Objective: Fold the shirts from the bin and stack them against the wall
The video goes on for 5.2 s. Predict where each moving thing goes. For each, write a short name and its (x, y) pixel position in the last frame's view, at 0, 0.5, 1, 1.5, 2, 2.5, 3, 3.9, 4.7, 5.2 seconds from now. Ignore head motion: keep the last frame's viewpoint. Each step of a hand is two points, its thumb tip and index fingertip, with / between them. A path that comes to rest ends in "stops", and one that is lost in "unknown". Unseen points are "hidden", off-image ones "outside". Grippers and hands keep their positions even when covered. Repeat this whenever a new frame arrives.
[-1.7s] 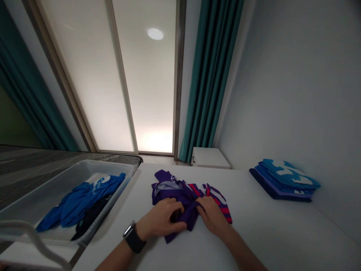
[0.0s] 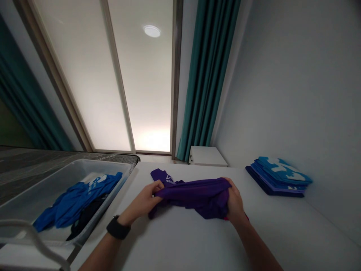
purple shirt with red-striped sleeve: (193, 195) (186, 188) (190, 191) (190, 201) (189, 192) (194, 188) (187, 198) (184, 201) (186, 213) (190, 203)
left hand: (166, 195)/(164, 193) (163, 184)/(163, 176) (166, 188)/(167, 189) (167, 191)/(170, 188) (165, 189)/(164, 196) (177, 207)/(179, 196) (166, 183)/(162, 192) (163, 183)/(166, 184) (167, 186)/(168, 186) (184, 206)/(184, 203)
right hand: (224, 186)/(220, 180) (206, 195)/(205, 181) (208, 188)/(203, 187) (214, 188)/(209, 182) (208, 202)/(203, 203) (219, 188)/(213, 185) (217, 187)/(214, 189) (208, 199)/(205, 209) (173, 190)/(169, 190) (188, 167)/(188, 168)

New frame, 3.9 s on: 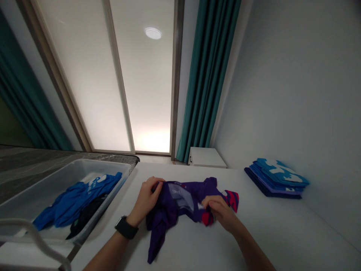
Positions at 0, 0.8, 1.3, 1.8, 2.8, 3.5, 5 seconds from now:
purple shirt with red-striped sleeve: (183, 202) (185, 213) (189, 203) (184, 192) (187, 188) (187, 160) (186, 199)
left hand: (162, 183)/(166, 184) (166, 186)/(167, 187) (183, 206)/(183, 204) (161, 171)/(158, 174) (178, 178)/(176, 184) (167, 154)/(169, 157) (171, 198)/(175, 183)
right hand: (207, 200)/(204, 209) (172, 191)/(168, 190) (188, 168)/(188, 169) (209, 154)/(210, 159) (204, 189)/(203, 192) (205, 160)/(202, 162) (202, 194)/(196, 186)

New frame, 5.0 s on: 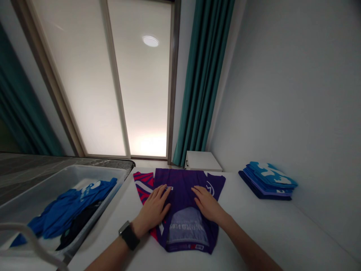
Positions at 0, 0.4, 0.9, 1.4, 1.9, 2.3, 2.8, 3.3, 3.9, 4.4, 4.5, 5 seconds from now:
left hand: (167, 202)/(171, 188) (167, 204)/(167, 190) (153, 196)/(151, 185) (171, 213)/(171, 197) (169, 212)/(168, 198) (170, 189)/(168, 176) (169, 175)/(163, 169) (187, 180)/(187, 173) (194, 186)/(194, 179) stops
right hand: (197, 198)/(191, 190) (204, 204)/(207, 192) (193, 201)/(193, 190) (196, 202)/(200, 191) (194, 205)/(195, 193) (196, 203)/(196, 193) (197, 201)/(197, 191) (201, 201)/(198, 191) (211, 182)/(208, 176) (209, 179)/(213, 173) (211, 180)/(214, 174) (205, 189)/(207, 180)

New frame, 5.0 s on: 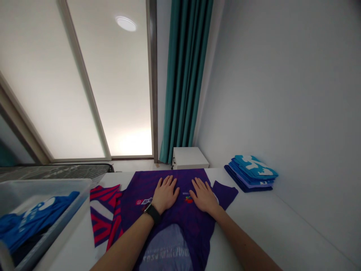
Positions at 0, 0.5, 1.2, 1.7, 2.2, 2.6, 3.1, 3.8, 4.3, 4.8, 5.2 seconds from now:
purple shirt with red-striped sleeve: (171, 212) (173, 212) (166, 214) (163, 216) (165, 217) (163, 217) (166, 218) (167, 222) stops
left hand: (178, 188)/(177, 179) (152, 180)/(149, 173) unknown
right hand: (191, 190)/(193, 180) (197, 189)/(197, 178) (190, 190)/(190, 179) (171, 210)/(171, 193) (171, 211)/(172, 193) (177, 224)/(175, 203) (183, 259)/(177, 227) (184, 261)/(176, 231) (185, 259)/(179, 228) (186, 259)/(179, 229) (193, 236)/(187, 221)

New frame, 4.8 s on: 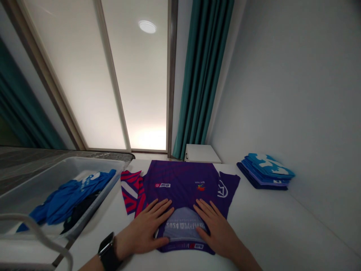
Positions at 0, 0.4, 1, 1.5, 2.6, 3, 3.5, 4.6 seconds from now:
left hand: (166, 242)/(176, 210) (181, 218)/(189, 198) (202, 195)/(206, 186) (203, 195)/(206, 186) (215, 211)/(220, 200) (217, 218)/(222, 201) (219, 224)/(228, 211) (226, 197)/(224, 184)
right hand: (197, 228)/(193, 206) (204, 213)/(199, 202) (212, 209)/(206, 199) (219, 184)/(218, 178) (248, 214)/(242, 201) (230, 217)/(227, 200) (249, 220)/(244, 205) (249, 200)/(249, 192)

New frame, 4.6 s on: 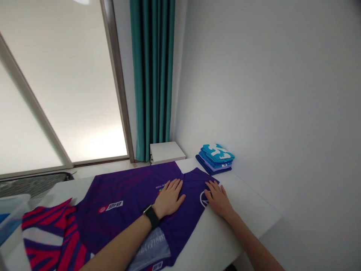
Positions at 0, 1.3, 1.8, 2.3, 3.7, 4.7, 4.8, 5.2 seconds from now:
left hand: (185, 196)/(184, 183) (184, 175)/(182, 176) (179, 174)/(181, 174) (180, 175)/(181, 175) (156, 187)/(160, 187) (157, 208)/(158, 202) (155, 211)/(157, 204) (152, 201)/(153, 204)
right hand: (206, 191)/(206, 183) (190, 184)/(186, 179) (191, 184)/(188, 178) (212, 182)/(212, 176) (204, 175)/(202, 170) (190, 175)/(186, 173) (190, 175)/(185, 174) (188, 176)/(183, 176)

